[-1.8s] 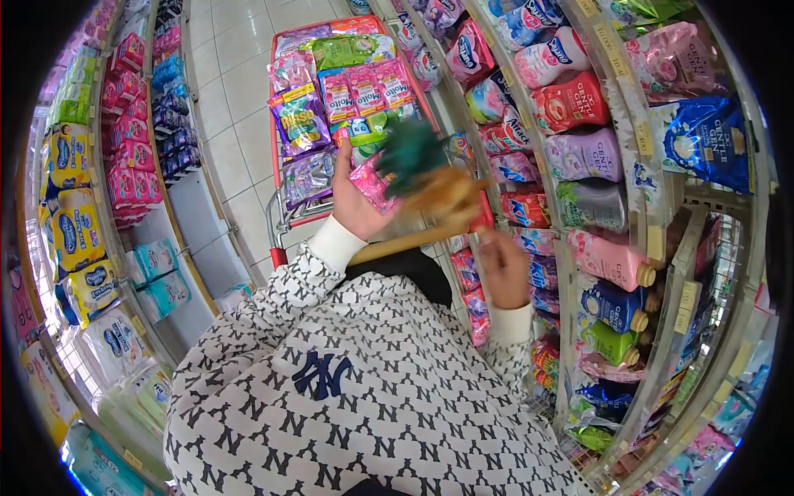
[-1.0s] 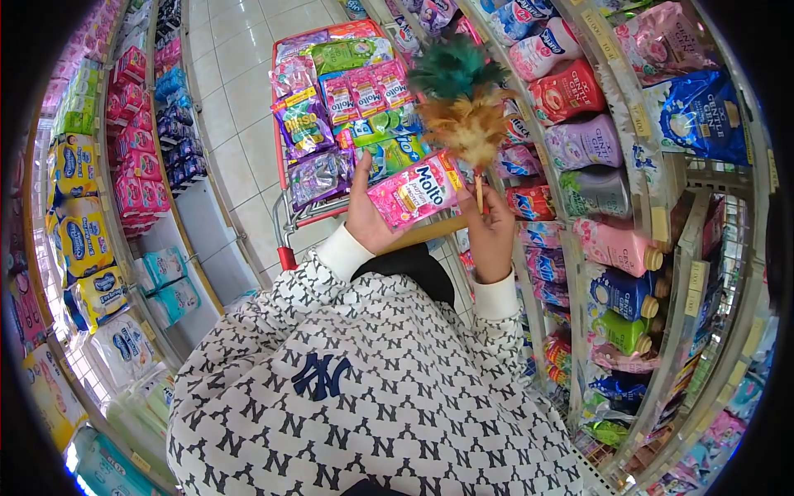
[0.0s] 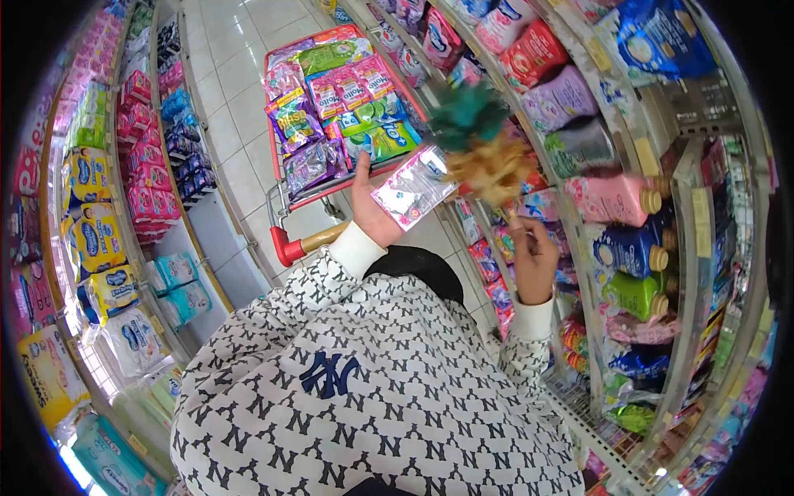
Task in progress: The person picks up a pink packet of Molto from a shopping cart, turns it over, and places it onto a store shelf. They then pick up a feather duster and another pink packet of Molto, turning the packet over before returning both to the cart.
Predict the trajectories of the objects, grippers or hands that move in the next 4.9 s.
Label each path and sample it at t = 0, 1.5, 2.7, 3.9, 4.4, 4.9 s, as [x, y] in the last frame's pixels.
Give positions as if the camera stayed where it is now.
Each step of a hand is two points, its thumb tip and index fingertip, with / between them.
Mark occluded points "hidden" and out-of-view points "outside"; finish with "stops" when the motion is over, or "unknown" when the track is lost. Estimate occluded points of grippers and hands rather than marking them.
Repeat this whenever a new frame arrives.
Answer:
green and tan feather duster: [486, 161] [458, 95] [393, 99] [371, 129] stops
pink Molto packet: [416, 187] [419, 165] [311, 183] [466, 170] [632, 143] [718, 167]
left hand: [363, 149]/[427, 147] [360, 127]/[426, 126] [274, 149]/[314, 119] [438, 127]/[472, 141] [616, 111]/[611, 108] [732, 143]/[729, 139]
right hand: [512, 226]/[513, 224] [463, 166]/[460, 165] [436, 138]/[442, 132] [493, 182]/[490, 178] [587, 231]/[577, 221] [542, 260]/[532, 252]

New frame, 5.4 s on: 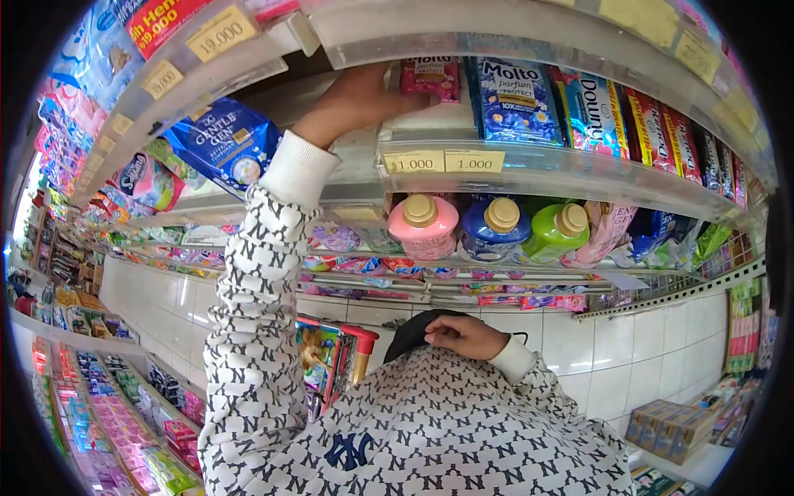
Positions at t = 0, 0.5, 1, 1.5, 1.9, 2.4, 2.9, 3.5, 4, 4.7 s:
green and tan feather duster: [310, 353] [310, 353] [310, 353] [310, 353] [310, 353] [311, 347] [329, 309] [376, 323] [312, 295] [280, 298]
pink Molto packet: [431, 77] [428, 68] [425, 67] [373, 83] hidden hidden hidden hidden hidden hidden
pink Molto packet: [265, 362] [265, 362] [265, 362] [265, 362] [265, 362] [265, 362] [265, 362] [272, 350] [296, 367] [314, 363]
left hand: [432, 102]/[416, 46] [428, 97]/[417, 51] [434, 94]/[422, 60] [281, 283]/[289, 249] [312, 389]/[309, 382] [320, 368]/[319, 362] [294, 373]/[304, 370] [280, 338]/[279, 345] [310, 376]/[308, 363] [284, 374]/[311, 336]
right hand: [430, 342]/[430, 335] [428, 345]/[427, 335] [421, 352]/[420, 341] [458, 327]/[459, 326] [508, 353]/[513, 347] [333, 322]/[341, 320] [341, 349]/[341, 351] [397, 356]/[398, 356] [328, 348]/[330, 347] [319, 333]/[317, 324]

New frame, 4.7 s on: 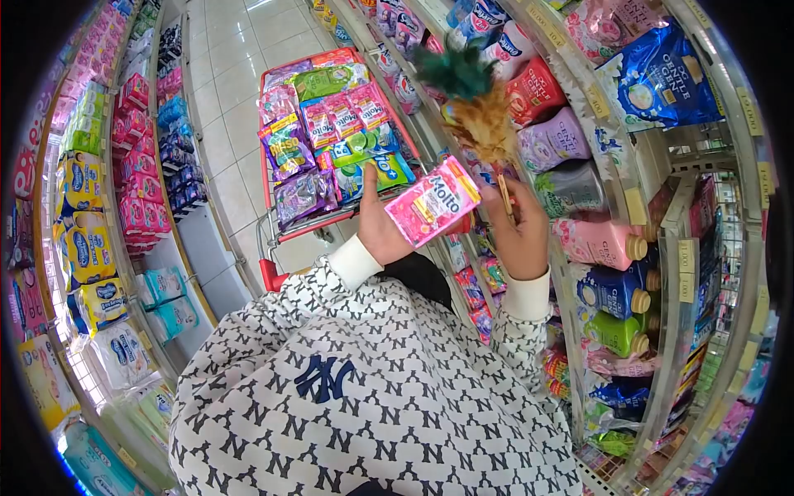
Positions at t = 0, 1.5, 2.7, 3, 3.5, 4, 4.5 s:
green and tan feather duster: [478, 118] [462, 143] [411, 207] [462, 157] [401, 162] stops
pink Molto packet: [433, 202] [435, 196] [365, 187] [351, 186] [379, 196] [488, 217] [600, 243]
left hand: [364, 165]/[445, 174] [378, 177]/[427, 191] [317, 164]/[374, 150] [291, 172]/[346, 150] [318, 163]/[386, 162] [437, 209]/[450, 212] [573, 214]/[573, 213]
right hand: [494, 197]/[494, 186] [458, 203]/[460, 196] [465, 247]/[463, 236] [484, 208]/[486, 200] [419, 223]/[417, 201] [495, 234]/[497, 230] [542, 277]/[528, 266]

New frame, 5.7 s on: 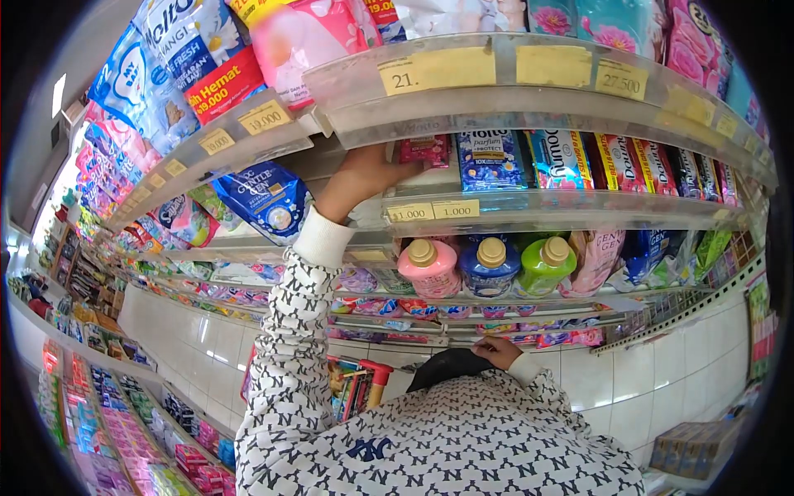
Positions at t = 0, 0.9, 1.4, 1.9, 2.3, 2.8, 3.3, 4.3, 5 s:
green and tan feather duster: [321, 377] [321, 377] [321, 377] [340, 372] [279, 338] [275, 327] [244, 351] [367, 370] [345, 329]
pink Molto packet: [424, 149] [410, 135] stops
pink Molto packet: [296, 358] [296, 358] [296, 358] [296, 358] [296, 358] [310, 348] [253, 403] [320, 405] [350, 393]
left hand: [424, 169]/[405, 120] [330, 220]/[329, 187] [366, 431]/[377, 418] [420, 473]/[425, 469] [429, 489]/[435, 485] outside [268, 426]/[280, 402] [286, 402]/[308, 378] [301, 395]/[339, 364]
right hand: [474, 351]/[474, 348] [497, 355]/[497, 351] [503, 363]/[505, 361] [352, 366]/[356, 356] [300, 348]/[305, 338] [299, 343]/[303, 335] [263, 381]/[271, 377] [404, 376]/[405, 371] [376, 364]/[378, 358]

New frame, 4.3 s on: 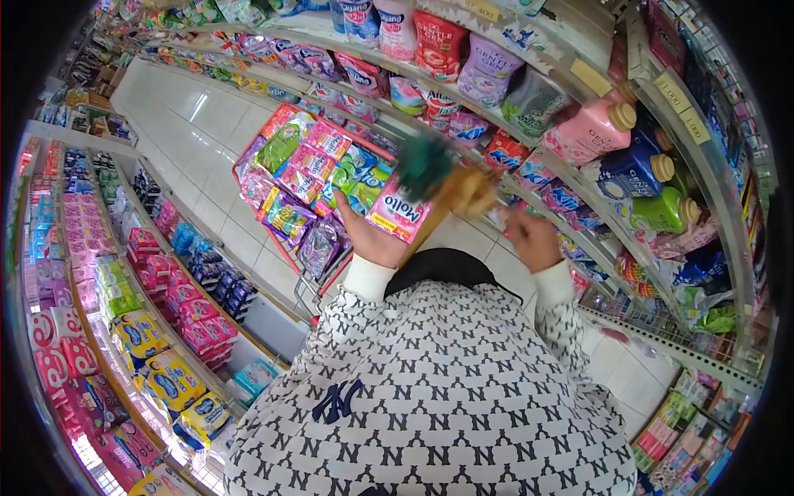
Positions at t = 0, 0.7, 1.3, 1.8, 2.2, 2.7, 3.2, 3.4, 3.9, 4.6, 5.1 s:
green and tan feather duster: [462, 188] [479, 127] [390, 189] [533, 158] [511, 154] [390, 139] [357, 183] [357, 183] [357, 183] hidden hidden
pink Molto packet: [399, 208] [458, 206] [469, 198] [455, 188] [439, 200] [374, 239] [397, 220] [441, 199] [506, 178] [664, 63] [676, 34]
left hand: [342, 188]/[395, 164] [381, 183]/[452, 164] [428, 188]/[468, 174] [411, 168]/[462, 153] [393, 184]/[439, 166] [344, 236]/[369, 205] [382, 214]/[384, 184] [431, 198]/[404, 166] [489, 201]/[497, 194] [629, 32]/[619, 26] [661, 5]/outside
right hand: [509, 217]/[507, 212] [509, 186]/[503, 181] [485, 231]/[480, 212] [560, 212]/[558, 212] [546, 206]/[544, 201] [442, 168]/[442, 158] [435, 223]/[434, 224] [459, 208]/[457, 208] [533, 201]/[532, 196] [547, 232]/[542, 221] [526, 258]/[522, 244]

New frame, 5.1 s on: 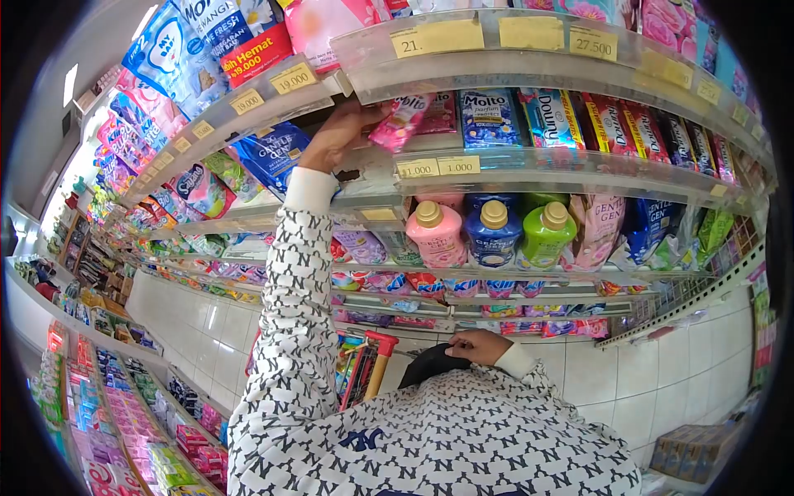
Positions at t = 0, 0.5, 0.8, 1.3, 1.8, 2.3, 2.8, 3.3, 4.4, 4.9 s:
pink Molto packet: [401, 123] [423, 118] [419, 119] [433, 116] [431, 115] [432, 116] [434, 117] [433, 117] [374, 127] hidden
left hand: [386, 109]/[390, 101] [404, 143]/[397, 120] [408, 148]/[397, 115] [426, 142]/[417, 105] [427, 143]/[419, 114] [439, 144]/[440, 100] [442, 139]/[451, 110] [440, 140]/[449, 107] [317, 305]/[325, 278] [413, 473]/[423, 468]
right hand: [449, 355]/[451, 345] [450, 354]/[454, 347] [445, 355]/[449, 348] [447, 355]/[451, 348] [446, 355]/[451, 349] [447, 354]/[449, 348] [446, 353]/[450, 349] [447, 353]/[451, 348] [504, 343]/[503, 345] [509, 317]/[515, 311]

